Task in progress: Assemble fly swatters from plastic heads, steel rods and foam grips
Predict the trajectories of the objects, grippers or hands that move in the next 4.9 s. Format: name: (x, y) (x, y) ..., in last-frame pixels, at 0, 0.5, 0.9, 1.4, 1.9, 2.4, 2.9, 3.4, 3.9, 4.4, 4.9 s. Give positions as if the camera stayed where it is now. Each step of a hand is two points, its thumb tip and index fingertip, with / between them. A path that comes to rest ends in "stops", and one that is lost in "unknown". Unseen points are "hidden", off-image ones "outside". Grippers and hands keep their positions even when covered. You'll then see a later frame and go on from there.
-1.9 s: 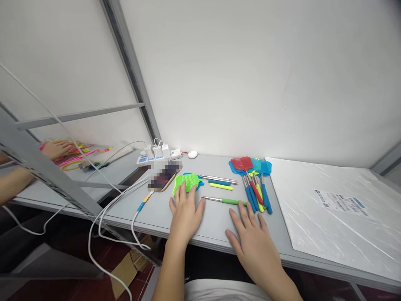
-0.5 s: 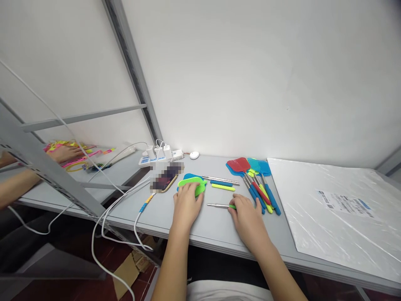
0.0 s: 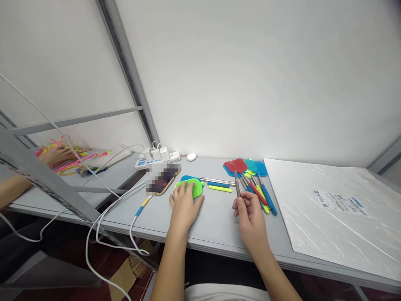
green swatter head: (191, 186) (192, 185) (193, 178) (217, 194) (191, 195) (182, 194) (183, 194) (187, 190) (180, 192) (175, 192) (177, 191)
steel rod with green grip: (239, 197) (248, 200) (237, 200) (242, 204) (238, 216) (228, 217) (229, 216) (230, 214) (227, 210) (222, 208) (222, 209)
left hand: (200, 195)/(195, 184) (194, 193)/(196, 185) (188, 186)/(194, 180) (216, 209)/(222, 204) (203, 201)/(204, 199) (191, 200)/(192, 200) (200, 202)/(203, 200) (205, 201)/(208, 200) (198, 200)/(201, 198) (192, 197)/(194, 195) (195, 198)/(200, 196)
right hand: (240, 199)/(237, 196) (245, 203)/(250, 200) (235, 204)/(233, 196) (234, 204)/(234, 200) (226, 212)/(223, 212) (219, 216)/(218, 216) (220, 214)/(218, 212) (220, 213)/(218, 210) (224, 212)/(224, 204) (227, 213)/(222, 209) (227, 213)/(224, 211)

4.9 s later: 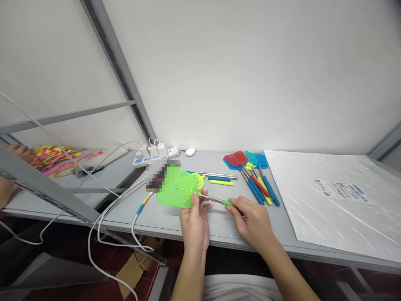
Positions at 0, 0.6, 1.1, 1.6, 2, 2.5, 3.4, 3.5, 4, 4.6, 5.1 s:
green swatter head: (177, 187) (181, 186) (201, 190) (201, 197) (202, 199) (202, 198) (203, 179) (203, 182) (189, 198) (160, 201) (149, 192)
steel rod with green grip: (226, 203) (231, 199) (246, 205) (247, 206) (246, 206) (246, 206) (241, 208) (242, 210) (222, 210) (220, 218) (231, 214)
left hand: (196, 193)/(202, 191) (205, 193)/(209, 189) (233, 205)/(239, 203) (222, 209)/(228, 198) (222, 206)/(224, 199) (222, 206)/(224, 199) (219, 211)/(223, 208) (221, 210)/(225, 210) (215, 206)/(227, 201) (187, 208)/(201, 213) (200, 204)/(213, 205)
right hand: (230, 206)/(227, 205) (232, 203)/(231, 200) (236, 203)/(229, 199) (231, 203)/(228, 200) (231, 205)/(228, 201) (231, 205)/(228, 200) (234, 205)/(230, 202) (234, 206)/(230, 203) (223, 214)/(219, 220) (225, 220)/(229, 235) (240, 219)/(240, 225)

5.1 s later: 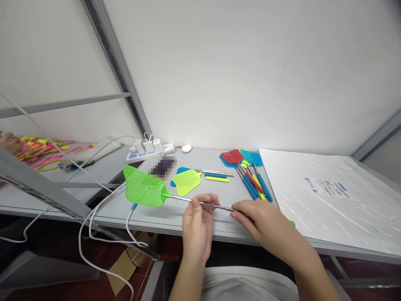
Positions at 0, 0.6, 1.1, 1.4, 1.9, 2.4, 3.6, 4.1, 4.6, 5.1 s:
green swatter head: (145, 187) (112, 179) (129, 170) (107, 166) (116, 154) (116, 141) (156, 193) (160, 196) (185, 203) (152, 204)
steel rod with green grip: (227, 209) (224, 198) (236, 197) (222, 195) (228, 189) (222, 179) (318, 214) (318, 215) (313, 219) (300, 216)
left hand: (197, 199)/(209, 201) (162, 184)/(175, 190) (213, 185)/(227, 190) (186, 181)/(199, 191) (185, 173)/(203, 177) (206, 167)/(217, 175) (205, 195)/(213, 196) (169, 195)/(186, 191) (197, 199)/(211, 199) (158, 201)/(175, 197)
right hand: (235, 213)/(235, 220) (267, 205)/(270, 207) (261, 204)/(262, 205) (274, 205)/(275, 209) (303, 206)/(301, 207) (311, 200)/(309, 202) (286, 210)/(285, 209) (296, 215)/(293, 209) (289, 218)/(285, 212) (298, 218)/(296, 214)

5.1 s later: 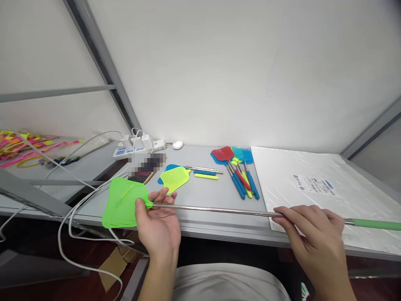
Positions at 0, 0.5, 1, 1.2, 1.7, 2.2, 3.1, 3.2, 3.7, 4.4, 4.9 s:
green swatter head: (126, 203) (150, 205) (129, 199) (176, 202) (162, 198) (205, 150) (234, 150) stops
steel rod with green grip: (279, 215) (252, 220) (239, 215) (233, 225) (224, 229) (238, 180) (246, 172) (246, 172) (240, 173) stops
neon yellow foam grip: (206, 176) (206, 176) (206, 176) (206, 176) (206, 176) (206, 176) (214, 182) (214, 184) (211, 192) (189, 195) (192, 197)
left hand: (137, 199)/(156, 195) (173, 201)/(196, 201) (151, 198)/(171, 192) (194, 202)/(216, 200) (182, 203)/(207, 202) (230, 176)/(230, 175) (214, 186)/(217, 183) (214, 187)/(217, 184) (204, 196)/(204, 194) (189, 186)/(191, 186) (193, 187)/(194, 190)
right hand: (278, 217)/(277, 213) (254, 222)/(254, 219) (263, 228)/(262, 225) (247, 236)/(248, 238) (236, 230)/(240, 253) (245, 192)/(243, 182) (248, 175)/(250, 173) (247, 175)/(249, 174) (245, 174)/(249, 175) (203, 166)/(204, 168) (201, 169)/(203, 167)

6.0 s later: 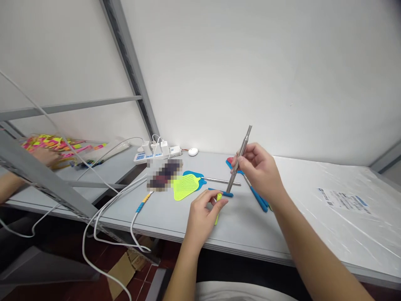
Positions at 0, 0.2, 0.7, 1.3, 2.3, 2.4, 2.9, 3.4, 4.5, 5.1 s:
neon yellow swatter head: (185, 186) (185, 186) (185, 186) (185, 186) (185, 186) (185, 186) (185, 186) (179, 187) (294, 206) (288, 204)
neon yellow foam grip: (217, 209) (219, 209) (223, 201) (241, 204) (242, 209) (243, 209) (221, 202) (169, 211) (226, 215) (223, 216)
telescopic steel rod: (239, 159) (240, 168) (241, 171) (250, 170) (253, 179) (255, 179) (222, 180) (152, 190) (242, 211) (242, 211)
left hand: (225, 199)/(224, 196) (227, 200)/(226, 197) (228, 198)/(226, 192) (244, 213)/(245, 207) (243, 218)/(240, 218) (243, 218)/(240, 218) (227, 203)/(232, 208) (158, 196)/(167, 197) (231, 218)/(237, 210) (232, 217)/(236, 209)
right hand: (239, 156)/(240, 155) (238, 167)/(239, 165) (235, 179)/(236, 175) (244, 167)/(244, 188) (247, 178)/(249, 197) (248, 178)/(249, 198) (216, 179)/(213, 192) (175, 198)/(179, 174) (302, 213)/(287, 219) (295, 212)/(280, 221)

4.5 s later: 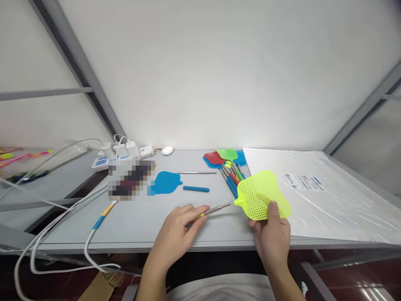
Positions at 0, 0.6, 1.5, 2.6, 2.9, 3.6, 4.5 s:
neon yellow swatter head: (263, 196) (259, 195) (264, 194) (285, 197) (285, 206) (280, 205) (278, 225)
neon yellow foam grip: (200, 216) (197, 217) hidden hidden hidden hidden (178, 233)
telescopic steel rod: (214, 210) (215, 210) (222, 210) (238, 215) (238, 219) (234, 216) (217, 229)
left hand: (204, 219)/(211, 209) (205, 218)/(210, 208) (210, 221)/(217, 208) (232, 221)/(236, 219) (234, 226)/(238, 223) (227, 221)/(233, 217) (216, 220)/(216, 246)
right hand: (269, 202)/(257, 210) (263, 202)/(252, 213) (265, 197)/(259, 201) (265, 202)/(266, 209) (258, 206)/(255, 222) (246, 202)/(248, 219) (235, 215)/(239, 239)

